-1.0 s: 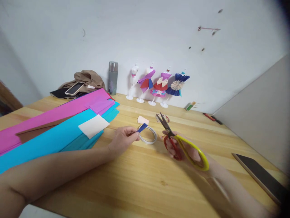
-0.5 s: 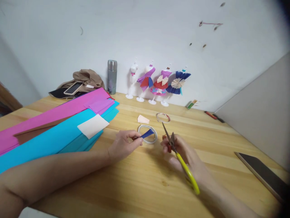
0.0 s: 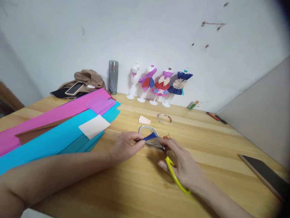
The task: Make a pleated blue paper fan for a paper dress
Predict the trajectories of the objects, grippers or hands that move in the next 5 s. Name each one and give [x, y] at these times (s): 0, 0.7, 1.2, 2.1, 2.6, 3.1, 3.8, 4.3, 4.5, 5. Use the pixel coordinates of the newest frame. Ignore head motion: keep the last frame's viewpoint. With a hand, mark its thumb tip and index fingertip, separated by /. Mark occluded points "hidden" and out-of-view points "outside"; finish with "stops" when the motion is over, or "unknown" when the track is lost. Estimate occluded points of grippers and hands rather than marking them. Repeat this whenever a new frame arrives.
left hand: [144, 141]/[146, 144] [145, 144]/[148, 144] [144, 144]/[149, 146] [145, 145]/[149, 146] [144, 145]/[150, 145] [145, 145]/[149, 145] [145, 144]/[147, 148] [146, 145]/[146, 150] stops
right hand: [158, 157]/[156, 144] [157, 159]/[155, 142] [157, 160]/[155, 144] [155, 160]/[153, 143] [155, 160]/[153, 145] [155, 159]/[153, 145] [157, 158]/[155, 145] [158, 158]/[157, 146] [158, 158]/[158, 148] [158, 159]/[162, 156]

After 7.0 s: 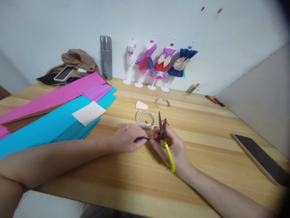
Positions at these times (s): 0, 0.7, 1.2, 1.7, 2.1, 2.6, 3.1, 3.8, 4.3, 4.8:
scissors with yellow and red handles: [165, 142] [172, 141] [168, 143] [166, 149] [167, 149] [167, 148] [167, 143] [164, 146] [157, 152] [157, 152]
folded dark blue paper strip: [144, 139] [147, 133] [144, 132] [144, 136] [144, 137] [143, 138] [141, 137] [135, 121] stops
small blue paper offcut: hidden hidden hidden hidden hidden hidden [150, 125] [172, 115] [172, 115] hidden
left hand: [145, 139]/[146, 141] [154, 141]/[151, 137] [150, 135]/[147, 135] [148, 141]/[146, 138] [147, 140]/[149, 137] [148, 139]/[150, 136] [147, 137]/[146, 135] [141, 118]/[137, 121] stops
right hand: [149, 139]/[153, 134] [153, 137]/[158, 131] [154, 143]/[156, 136] [154, 150]/[151, 140] [154, 150]/[153, 143] [156, 145]/[158, 147] [158, 139]/[163, 145] [160, 146]/[153, 135] [164, 131]/[157, 128] unknown

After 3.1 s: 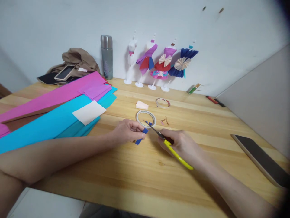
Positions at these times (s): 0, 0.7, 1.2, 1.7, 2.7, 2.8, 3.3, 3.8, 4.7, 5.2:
scissors with yellow and red handles: [167, 142] [164, 146] [157, 151] stops
folded dark blue paper strip: [141, 136] [135, 120] [136, 121] [136, 122] [136, 121] [137, 121] [139, 118] [139, 118] [141, 122] [138, 121]
small blue paper offcut: [150, 124] [172, 115] [172, 115] hidden hidden hidden hidden hidden hidden hidden
left hand: [147, 137]/[146, 135] [141, 117]/[137, 120] [140, 117]/[137, 120] [141, 119]/[137, 120] [140, 117]/[138, 120] [140, 118]/[137, 120] [139, 119]/[138, 116] [139, 120]/[138, 119] [140, 120]/[139, 123] [139, 118]/[137, 123]
right hand: [158, 138]/[163, 145] [160, 145]/[153, 135] [164, 130]/[157, 127] unknown

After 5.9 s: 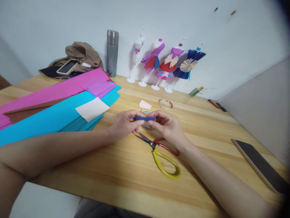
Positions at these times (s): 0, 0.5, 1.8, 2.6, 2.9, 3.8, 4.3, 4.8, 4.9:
folded dark blue paper strip: [145, 119] [144, 118] [142, 117] [141, 114] [143, 116] stops
folded pale pink paper: [145, 105] [145, 105] [148, 103] [142, 124] [142, 122] [142, 122] [144, 121] [141, 122] [140, 122]
left hand: [145, 123]/[147, 120] [143, 120]/[143, 121] [141, 119]/[142, 119] [142, 116]/[146, 113] [143, 119]/[148, 115] [145, 118]/[147, 120] [147, 121]/[148, 118] [145, 118]/[146, 121] [144, 117]/[145, 121]
right hand: [146, 121]/[146, 119] [146, 120]/[148, 120] [146, 107]/[148, 110] [147, 122]/[142, 123] [147, 119]/[145, 122] [146, 120]/[145, 123] [145, 119]/[145, 123] [145, 120]/[143, 123] [145, 120]/[142, 123]

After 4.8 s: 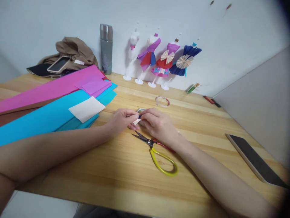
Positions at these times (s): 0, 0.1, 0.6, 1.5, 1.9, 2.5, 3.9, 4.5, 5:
folded dark blue paper strip: [140, 116] [139, 116] [138, 110] [140, 109] [149, 124] [144, 122] [142, 119] [143, 119] [144, 123]
folded pale pink paper: [137, 121] [137, 121] [138, 116] [138, 120] [148, 107] [144, 116] [143, 116] [141, 116] [143, 120]
left hand: [141, 116]/[142, 120] [140, 116]/[142, 119] [139, 108]/[139, 113] [139, 111]/[141, 105] [142, 120]/[145, 123] [139, 117]/[142, 118] [140, 115]/[139, 122] [140, 116]/[142, 119] [140, 121]/[144, 122]
right hand: [141, 118]/[139, 122] [141, 118]/[139, 122] [145, 118]/[142, 119] [145, 120]/[143, 124] [150, 110]/[154, 113] [142, 119]/[145, 121] [143, 119]/[139, 117] [143, 119]/[140, 119] [144, 115]/[142, 120]

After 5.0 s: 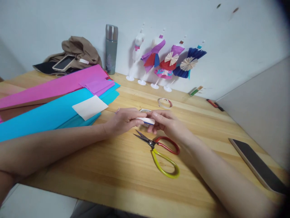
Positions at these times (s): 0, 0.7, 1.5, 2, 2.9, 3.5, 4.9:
folded dark blue paper strip: [147, 123] [143, 115] [136, 124] [136, 123] [137, 123] [140, 119] [131, 104]
folded pale pink paper: [146, 121] [143, 118] [135, 125] [136, 125] [136, 124] [140, 121] [133, 106]
left hand: [143, 121]/[147, 122] [144, 121]/[146, 116] [133, 123]/[132, 123] [132, 124]/[133, 123] [136, 124]/[135, 124] [135, 119]/[135, 121] [133, 108]/[132, 110]
right hand: [147, 115]/[144, 121] [146, 119]/[143, 117] [141, 126]/[140, 127] [139, 127]/[137, 126] [140, 126]/[141, 128] [140, 124]/[140, 121] [156, 109]/[157, 111]

